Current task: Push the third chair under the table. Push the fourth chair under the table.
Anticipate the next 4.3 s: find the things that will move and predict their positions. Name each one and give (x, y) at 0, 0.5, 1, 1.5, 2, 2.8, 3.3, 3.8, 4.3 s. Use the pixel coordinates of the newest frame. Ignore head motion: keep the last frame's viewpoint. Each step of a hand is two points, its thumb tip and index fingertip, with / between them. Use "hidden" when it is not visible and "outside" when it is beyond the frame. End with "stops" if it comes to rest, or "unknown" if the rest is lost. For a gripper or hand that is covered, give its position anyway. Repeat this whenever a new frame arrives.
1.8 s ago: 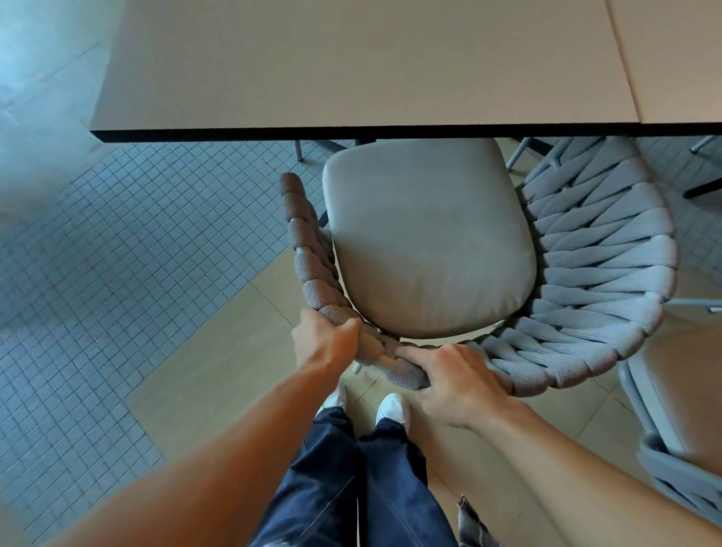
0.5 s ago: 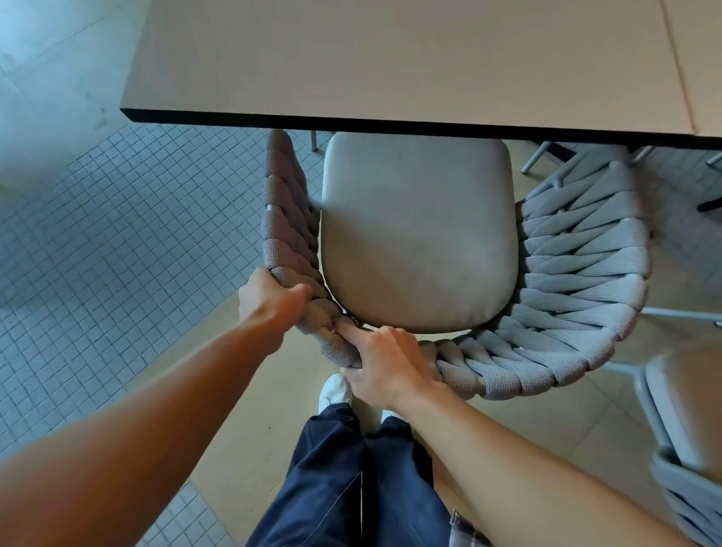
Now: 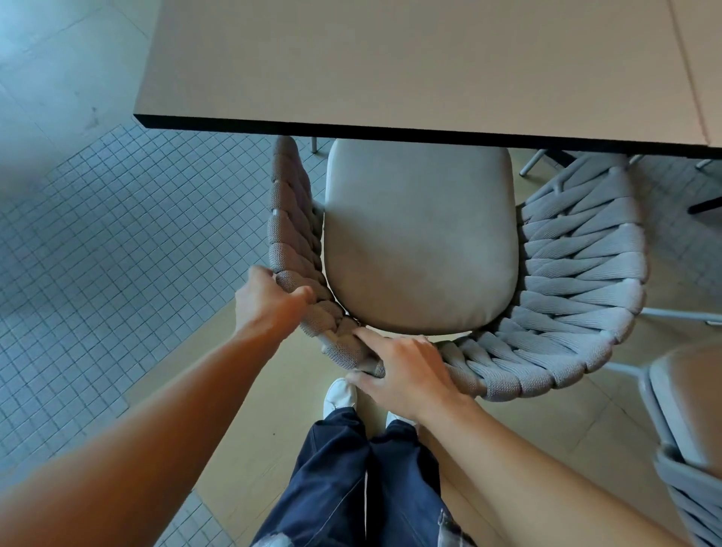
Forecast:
gray woven-back chair: (434, 265) (431, 264) (417, 240) (413, 236) (480, 236) stops
gray woven-back chair: (690, 423) (690, 423) (690, 423) (690, 423) (690, 423) (690, 423) outside outside outside
left hand: (309, 286)/(277, 277) (417, 399)/(408, 350) (398, 328)/(392, 292) (394, 325)/(388, 298) (527, 394)/(517, 375) outside outside outside outside
right hand: (348, 370)/(354, 331) (466, 403)/(486, 368) (445, 341)/(463, 315) (460, 339)/(471, 313) (604, 478)/(596, 442) outside outside outside outside

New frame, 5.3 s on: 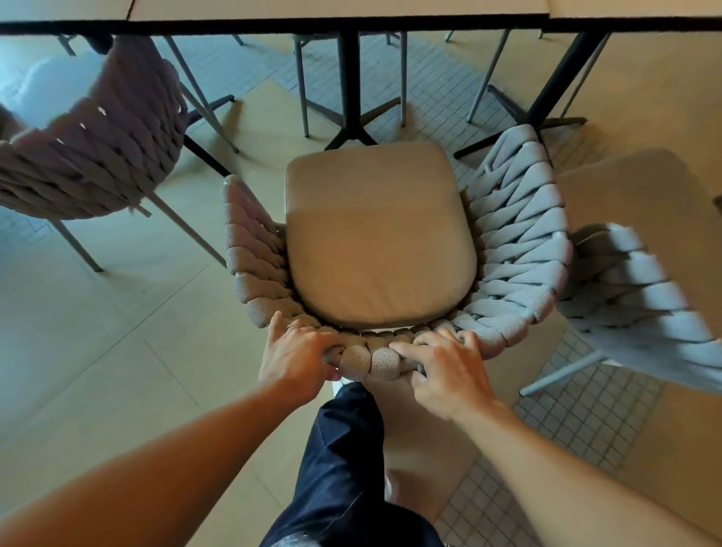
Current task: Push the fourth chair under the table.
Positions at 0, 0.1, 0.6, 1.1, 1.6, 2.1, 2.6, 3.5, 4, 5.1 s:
gray woven-back chair: (389, 248) (396, 240) (407, 210) (408, 191) (414, 188) (423, 194) (430, 194) (397, 199) (396, 195) (383, 189)
left hand: (347, 366)/(347, 328) (349, 336)/(350, 303) (365, 249)/(365, 225) (397, 203)/(392, 184) (367, 154)/(355, 134) (353, 147)/(318, 162) (351, 149)/(327, 155) (269, 131)/(250, 133) (269, 114)/(247, 99) (332, 152)/(331, 133)
right hand: (414, 376)/(393, 345) (416, 354)/(395, 325) (429, 262)/(406, 241) (451, 211)/(428, 196) (445, 193)/(415, 179) (373, 205)/(382, 192) (388, 189)/(389, 179) (288, 181)/(298, 173) (314, 171)/(330, 166) (370, 163)/(381, 155)

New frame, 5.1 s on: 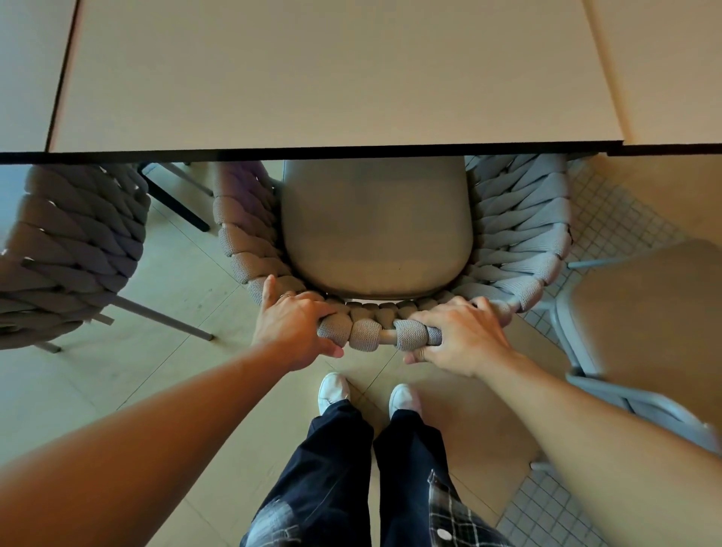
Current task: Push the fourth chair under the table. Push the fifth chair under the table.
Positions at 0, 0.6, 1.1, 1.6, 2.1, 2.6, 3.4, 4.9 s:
gray woven-back chair: (384, 248) (384, 244) (341, 187) stops
gray woven-back chair: (649, 338) (649, 338) (649, 338) (649, 338) outside outside outside outside
left hand: (350, 344)/(345, 299) (363, 330)/(353, 313) (554, 477)/(543, 450) outside outside outside outside outside
right hand: (399, 358)/(408, 319) (450, 348)/(444, 327) (630, 531)/(623, 485) outside outside outside outside outside

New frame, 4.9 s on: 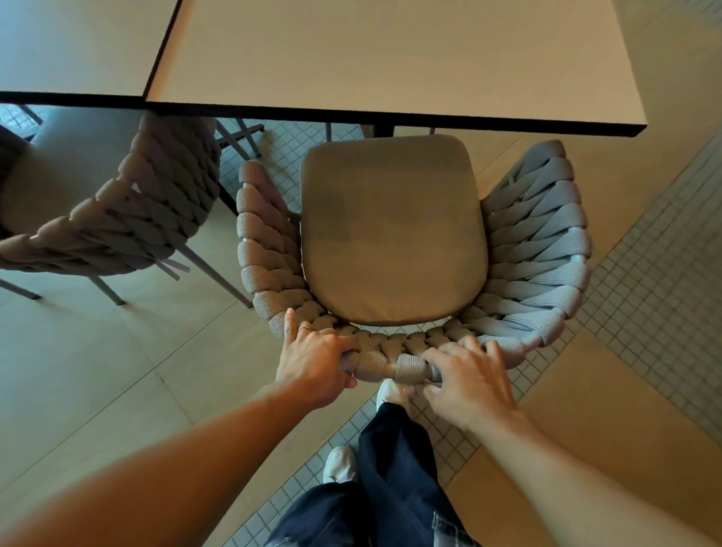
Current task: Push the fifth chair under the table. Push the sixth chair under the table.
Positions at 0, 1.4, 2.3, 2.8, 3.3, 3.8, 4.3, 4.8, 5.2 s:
gray woven-back chair: (403, 250) (387, 237) (370, 222) stops
left hand: (363, 373)/(362, 337) (330, 317)/(335, 286) (393, 274)/(389, 262) (574, 237)/(571, 229) outside outside outside outside outside
right hand: (416, 384)/(422, 358) (366, 331)/(393, 314) (456, 298)/(459, 282) (665, 270)/(662, 252) outside outside outside outside outside

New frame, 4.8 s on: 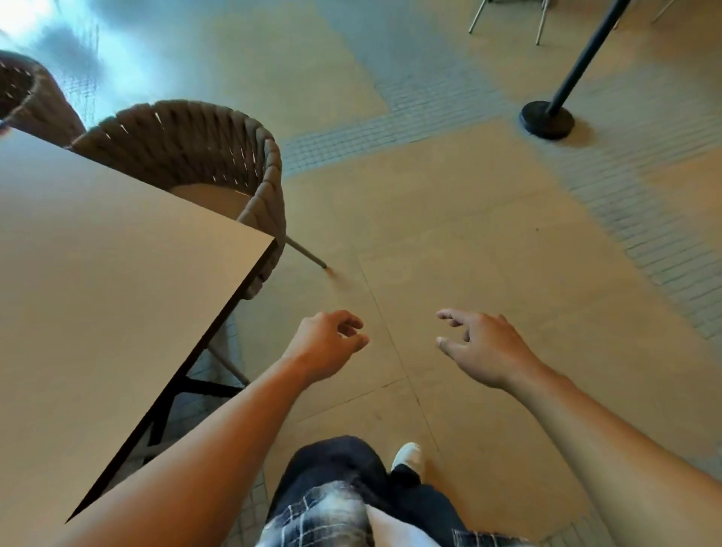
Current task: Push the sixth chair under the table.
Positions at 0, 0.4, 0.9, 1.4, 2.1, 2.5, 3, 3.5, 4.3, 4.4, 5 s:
gray woven-back chair: (197, 169) (197, 169) (197, 169) (197, 169) (193, 162) (185, 168) (185, 165) (190, 174) (179, 175) stops
left hand: (366, 332)/(363, 321) (356, 207)/(349, 207) (316, 143)/(312, 148) (295, 107)/(290, 114) (254, 102)/(244, 121) (241, 103)/(238, 125) (237, 108)/(244, 128) (248, 124)/(242, 136) (235, 127)/(226, 137) stops
right hand: (437, 340)/(438, 314) (426, 209)/(422, 196) (370, 123)/(363, 116) (333, 80)/(318, 79) (256, 71)/(240, 77) (214, 78)/(199, 88) (201, 91)/(187, 105) (216, 103)/(201, 118) (204, 104)/(189, 120) stops

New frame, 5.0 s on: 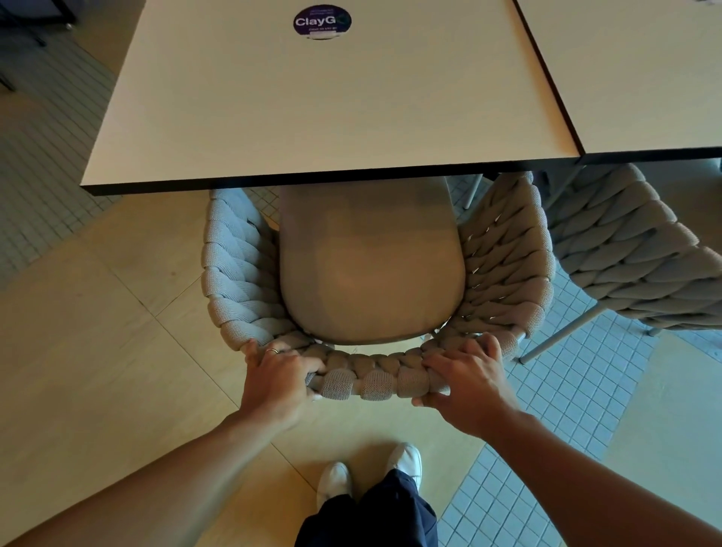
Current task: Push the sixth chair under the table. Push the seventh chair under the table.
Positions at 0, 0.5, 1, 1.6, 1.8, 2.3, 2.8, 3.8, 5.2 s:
gray woven-back chair: (375, 280) (358, 278) (337, 281) (336, 288) (334, 290) (335, 293) (342, 288) (333, 290) (596, 303)
left hand: (324, 387)/(326, 363) (303, 384)/(307, 361) (290, 393)/(293, 369) (290, 402)/(294, 373) (292, 401)/(295, 375) (298, 404)/(302, 376) (307, 397)/(309, 369) (309, 400)/(301, 368) outside
right hand: (409, 404)/(423, 372) (387, 399)/(397, 362) (375, 409)/(387, 371) (375, 414)/(384, 371) (377, 416)/(384, 369) (382, 420)/(393, 378) (390, 407)/(397, 361) (380, 407)/(388, 362) outside

